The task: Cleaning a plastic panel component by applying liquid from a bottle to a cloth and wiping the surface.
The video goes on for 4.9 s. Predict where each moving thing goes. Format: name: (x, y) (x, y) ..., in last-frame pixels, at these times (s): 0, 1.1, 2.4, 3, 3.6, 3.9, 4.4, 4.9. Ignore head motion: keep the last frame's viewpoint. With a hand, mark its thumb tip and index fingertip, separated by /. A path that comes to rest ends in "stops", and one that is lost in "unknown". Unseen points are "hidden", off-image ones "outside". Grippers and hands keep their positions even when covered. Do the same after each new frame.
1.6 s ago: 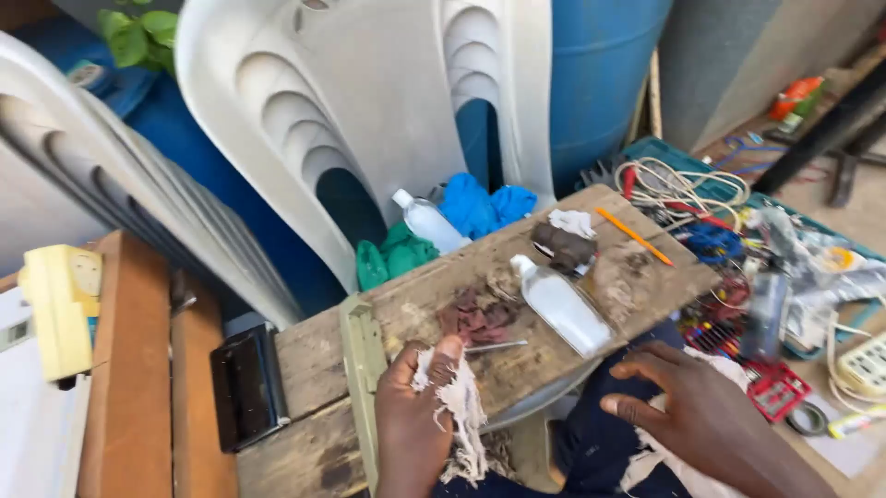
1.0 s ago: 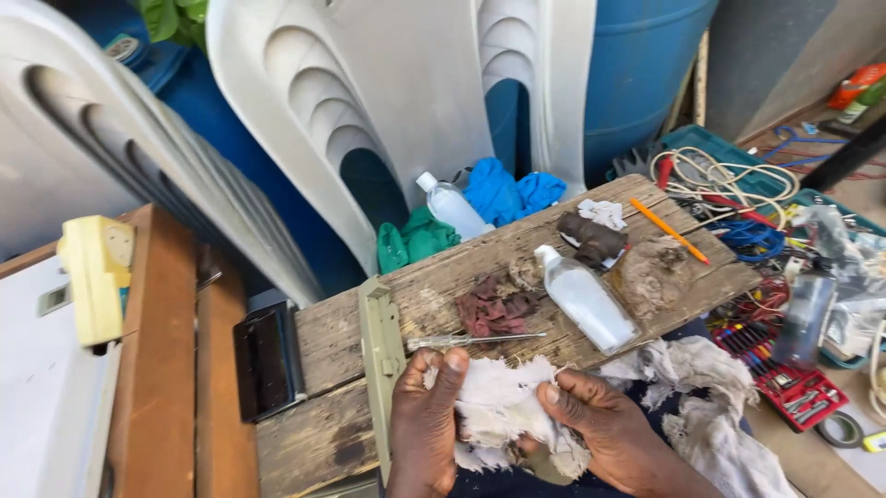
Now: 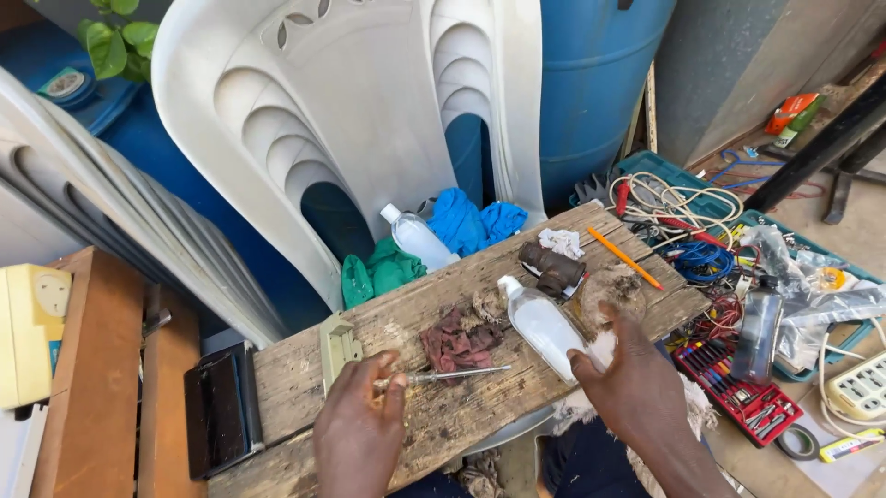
small white cloth scrap: (598, 362) (772, 379) (574, 445) (549, 430) (592, 379) (584, 412) (495, 452) (450, 453)
clear plastic bottle with white cap: (545, 329) (740, 288) (488, 420) (491, 393) (573, 326) (561, 346) (569, 360) (569, 360)
clear-handled screwdriver: (436, 376) (471, 373) stops
maroon rag: (457, 344) (629, 278) (594, 298) stops
left hand: (402, 378)/(397, 356) (597, 271)/(605, 257) (326, 426)/(414, 343) (333, 422)/(420, 344) (322, 420)/(402, 343) (334, 410)/(417, 338) (353, 411)/(442, 341) (347, 418)/(414, 336)
right hand: (572, 356)/(602, 304) (721, 343)/(748, 345) (521, 437)/(533, 382) (515, 397)/(542, 342) (608, 403)/(631, 328) (592, 361)/(626, 350) (508, 398)/(519, 371) (458, 450)/(443, 407)

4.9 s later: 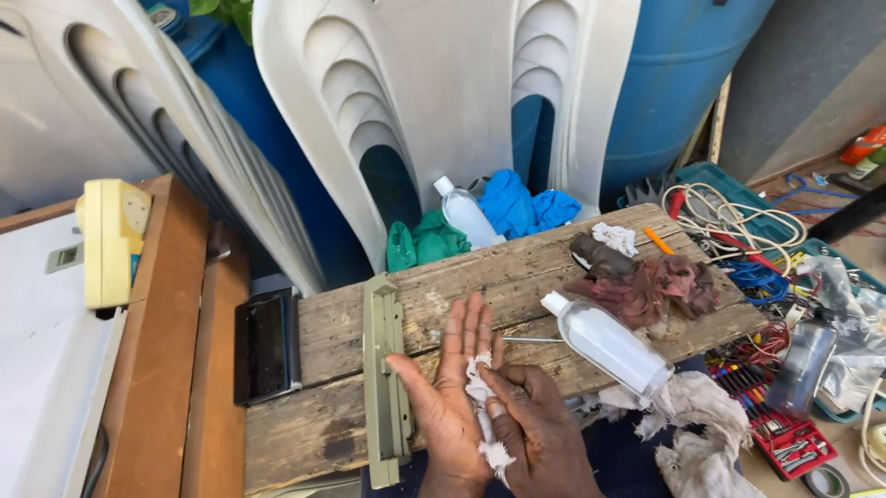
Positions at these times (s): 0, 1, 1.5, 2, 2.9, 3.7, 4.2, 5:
small white cloth scrap: (483, 408) (471, 335) (482, 285) (508, 263) (505, 298) (455, 437) (523, 333) (476, 327)
left hand: (392, 358)/(463, 293) (443, 372)/(500, 315) (431, 378)/(486, 308) (371, 355)/(459, 277) (395, 360)/(461, 289) (376, 330)/(441, 272) (497, 383)/(504, 386) (494, 334)/(490, 327)
right hand: (492, 407)/(481, 365) (477, 319)/(477, 300) (482, 310)/(480, 294) (505, 286)/(502, 272) (498, 266)/(496, 275) (450, 386)/(457, 377) (545, 288)/(539, 288) (611, 362)/(650, 340)

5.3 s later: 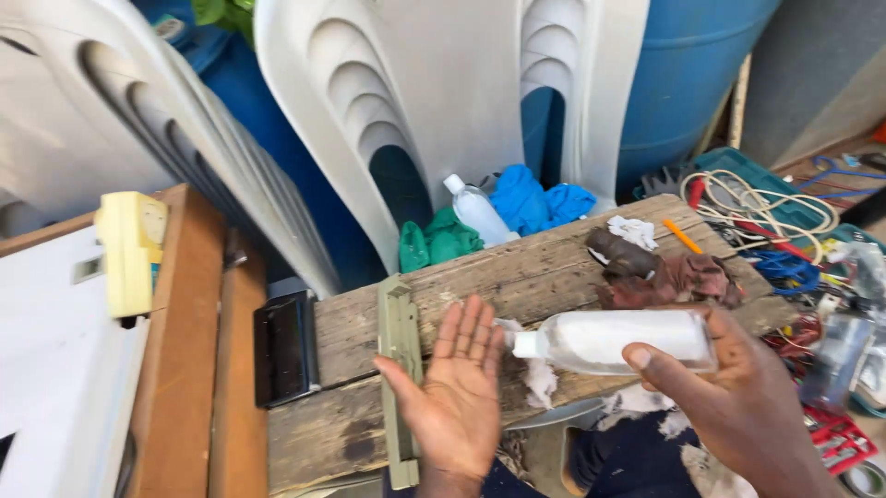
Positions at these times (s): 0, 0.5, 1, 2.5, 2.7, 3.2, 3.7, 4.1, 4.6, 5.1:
small white cloth scrap: (534, 373) (534, 373) (534, 373) (466, 392) (463, 405) (503, 392) (480, 345) (513, 291) (446, 438) (469, 394)
clear plastic bottle with white cap: (619, 342) (571, 361) (578, 335) (609, 320) stops
left hand: (372, 361)/(458, 298) (384, 369)/(476, 305) (389, 359)/(479, 301) (354, 368)/(434, 293) (366, 367)/(448, 291) (406, 377)/(494, 306) (491, 426)/(476, 347) (367, 391)/(458, 288) (349, 349)/(420, 272) (476, 398)/(469, 409)
right hand: (629, 353)/(646, 339) (582, 354)/(603, 326) (619, 323)/(621, 301) (458, 412)/(455, 377) (462, 397)/(461, 393) (489, 314)/(492, 283) (481, 332)/(480, 323) (518, 297)/(515, 292) (456, 393)/(454, 392) (475, 341)/(459, 337)

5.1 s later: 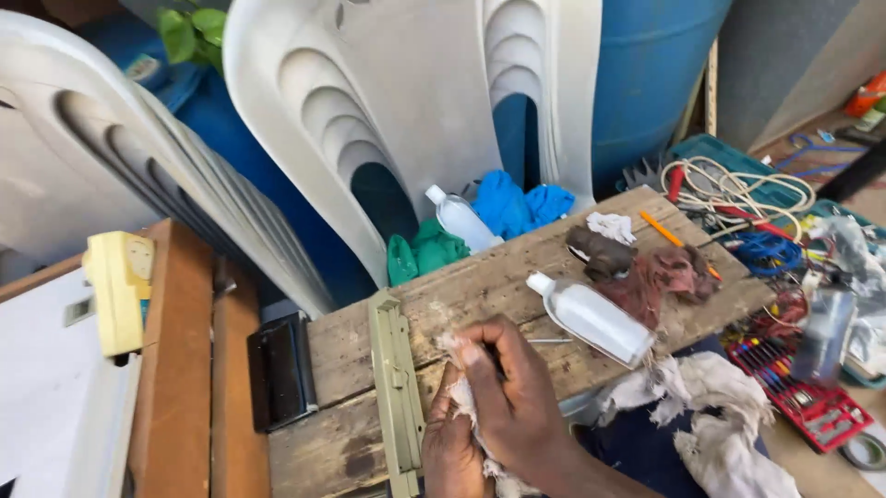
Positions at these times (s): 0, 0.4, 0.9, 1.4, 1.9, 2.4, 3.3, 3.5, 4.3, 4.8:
small white cloth scrap: (468, 404) (503, 387) (492, 382) (484, 373) (511, 372) (500, 366) (509, 380) (503, 329) (530, 360) (536, 415)
left hand: (478, 407)/(472, 418) (470, 348)/(441, 317) (492, 373)/(488, 368) (487, 364)/(474, 370) (504, 364)/(505, 351) (477, 362)/(486, 361) (411, 363)/(434, 327) (355, 386)/(432, 310) unknown
right hand: (468, 351)/(454, 349) (496, 338)/(487, 319) (523, 292)/(450, 275) (556, 317)/(436, 303) (547, 321)/(442, 326) (487, 326)/(464, 357) (508, 332)/(486, 328) (485, 341)/(489, 314) (500, 351)/(493, 346) (546, 347)/(522, 355)

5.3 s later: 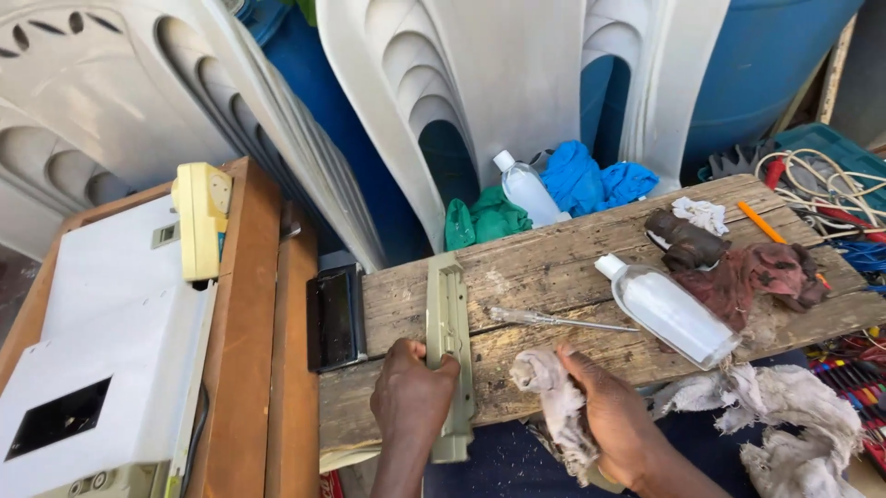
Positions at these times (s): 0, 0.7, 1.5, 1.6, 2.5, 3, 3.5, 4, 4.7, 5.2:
small white cloth scrap: (556, 404) (511, 374) (517, 356) (526, 409) (525, 368) (528, 339) (530, 310) (532, 281) (539, 279) (553, 279)
long beige plastic panel: (448, 356) (486, 348) (492, 334) (487, 332) (504, 310) (491, 331) (501, 319) (529, 352) (531, 359) (537, 351)
left hand: (448, 355)/(426, 356) (460, 336)/(471, 332) (436, 344)/(491, 333) (408, 351)/(475, 328) (560, 374)/(497, 328) (410, 351)/(483, 320) (421, 356)/(493, 332) (462, 348)/(510, 341) (504, 358)/(510, 348) (502, 353)/(520, 367)
right hand: (563, 347)/(543, 353) (514, 385)/(510, 370) (521, 342)/(526, 346) (520, 394)/(536, 399) (505, 371)/(513, 382) (515, 350)/(496, 309) (528, 396)/(526, 351) (550, 298)/(545, 262) (545, 285)/(542, 273) (564, 278)/(561, 275)

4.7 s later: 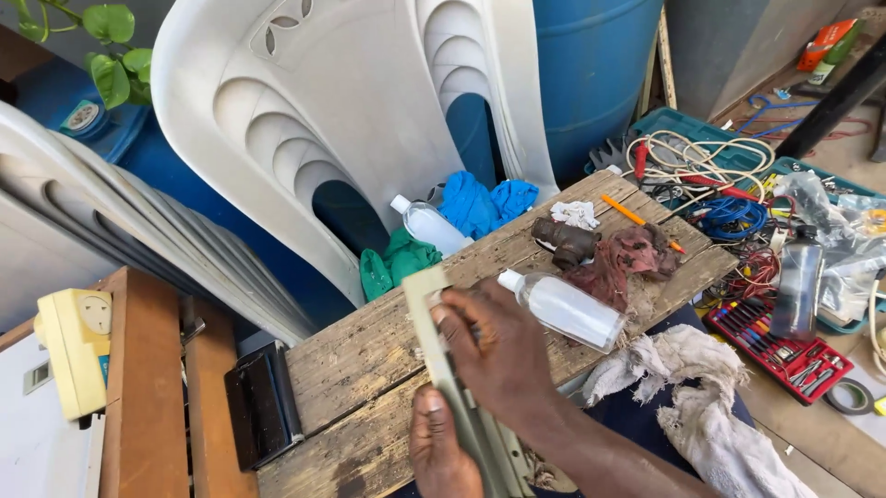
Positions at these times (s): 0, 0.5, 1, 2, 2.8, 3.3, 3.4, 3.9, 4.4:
small white cloth scrap: (440, 315) (449, 314) (463, 330) (512, 346) (459, 443) (529, 429) (526, 422) (449, 431) (411, 404)
long beige plastic panel: (461, 390) (458, 383) (459, 384) (462, 389) (418, 378) (406, 353) (398, 347) (356, 349) (332, 360)
left hand: (436, 397)/(444, 384) (428, 395)/(450, 403) (432, 396)/(452, 401) (432, 397)/(446, 391) (387, 382)/(406, 387) (382, 388)/(390, 362) (371, 390)/(382, 364) (383, 377)/(359, 365) (407, 406)/(368, 377)
right hand: (446, 320)/(444, 309) (456, 312)/(458, 307) (462, 297)/(461, 317) (489, 310)/(475, 307) (460, 439)/(464, 434) (508, 402)/(503, 411) (508, 396)/(493, 393) (445, 405)/(449, 404) (426, 389)/(415, 385)

